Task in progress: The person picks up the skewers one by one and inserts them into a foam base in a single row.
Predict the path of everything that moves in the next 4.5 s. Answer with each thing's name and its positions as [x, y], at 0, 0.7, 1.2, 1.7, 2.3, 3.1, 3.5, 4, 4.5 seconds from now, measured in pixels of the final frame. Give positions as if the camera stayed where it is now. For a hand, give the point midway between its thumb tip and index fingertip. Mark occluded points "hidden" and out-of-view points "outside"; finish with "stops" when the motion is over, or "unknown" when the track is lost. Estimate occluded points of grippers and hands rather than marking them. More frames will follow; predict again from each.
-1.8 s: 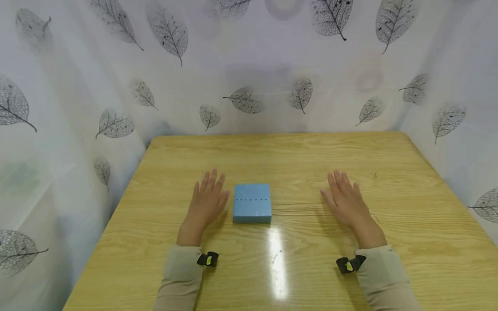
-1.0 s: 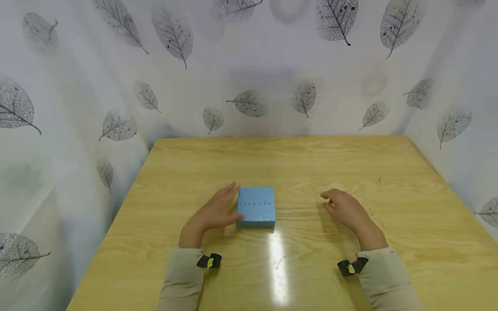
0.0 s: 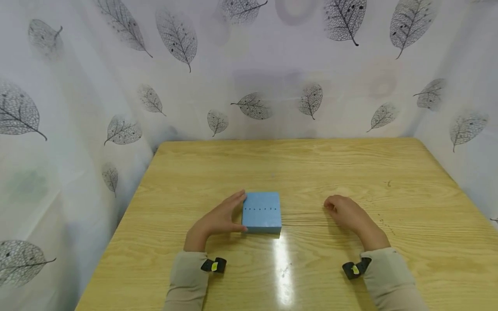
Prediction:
thin wooden skewer: [315, 213] [315, 213] [314, 207] [319, 193] [322, 183] [305, 176] [284, 179] [263, 179] [252, 179]
right hand: [327, 210] [322, 209] [324, 209] [327, 197] [322, 195] [300, 191] [280, 194] [258, 193] [247, 193]

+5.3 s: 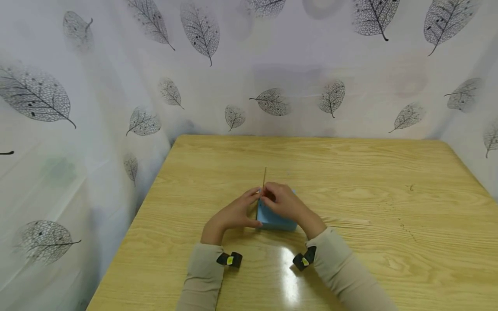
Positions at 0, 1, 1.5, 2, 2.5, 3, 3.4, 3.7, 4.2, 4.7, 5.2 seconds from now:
right hand: [261, 199] [261, 202] [263, 201] [276, 199] [293, 197] [317, 196] [338, 199] [344, 200] [351, 207] [350, 212] [345, 216]

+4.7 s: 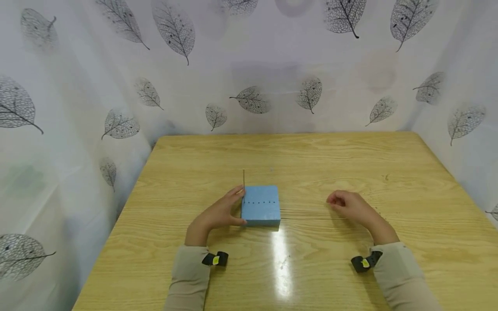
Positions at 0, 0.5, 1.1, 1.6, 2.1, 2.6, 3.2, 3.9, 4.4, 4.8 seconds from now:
thin wooden skewer: [315, 209] [314, 209] [314, 208] [313, 207] [318, 198] [325, 185] [326, 173] [312, 172] [297, 173] [283, 174]
right hand: [329, 205] [325, 208] [324, 210] [324, 207] [330, 198] [330, 193] [324, 189] [307, 188] [292, 188] [279, 188]

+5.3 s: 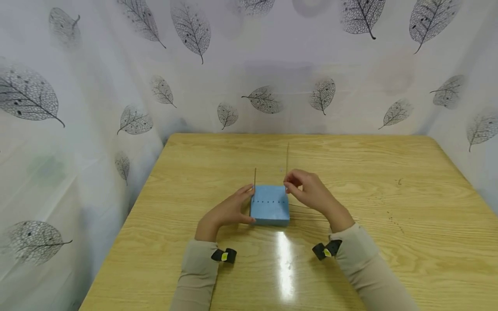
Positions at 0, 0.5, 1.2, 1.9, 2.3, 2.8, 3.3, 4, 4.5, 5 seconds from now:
thin wooden skewer: [287, 171] [272, 171] [262, 176] [261, 179] [260, 183] stops
right hand: [284, 186] [268, 186] [259, 190] [258, 194] [257, 198] [257, 198] [258, 198] [274, 194] [291, 194] [309, 195]

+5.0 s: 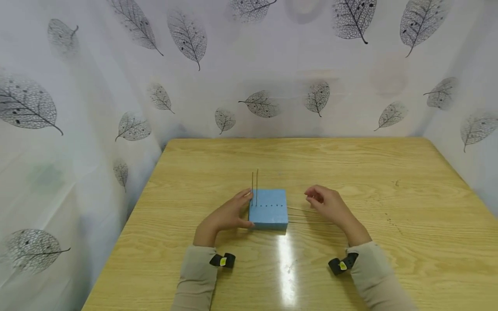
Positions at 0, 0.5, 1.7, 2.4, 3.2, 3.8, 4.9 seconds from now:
thin wooden skewer: [321, 213] [321, 213] [321, 213] [322, 213] [322, 206] [329, 182] [305, 174]
right hand: [306, 198] [318, 200] [338, 203] [332, 211] [333, 206] [329, 196] [300, 190]

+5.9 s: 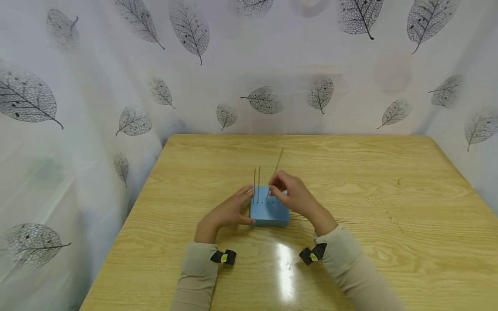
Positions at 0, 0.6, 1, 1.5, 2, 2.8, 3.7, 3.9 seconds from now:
thin wooden skewer: [275, 175] [268, 179] [265, 184] stops
right hand: [269, 188] [264, 193] [263, 196] [262, 199] [263, 199] [274, 194] [310, 195] [319, 195]

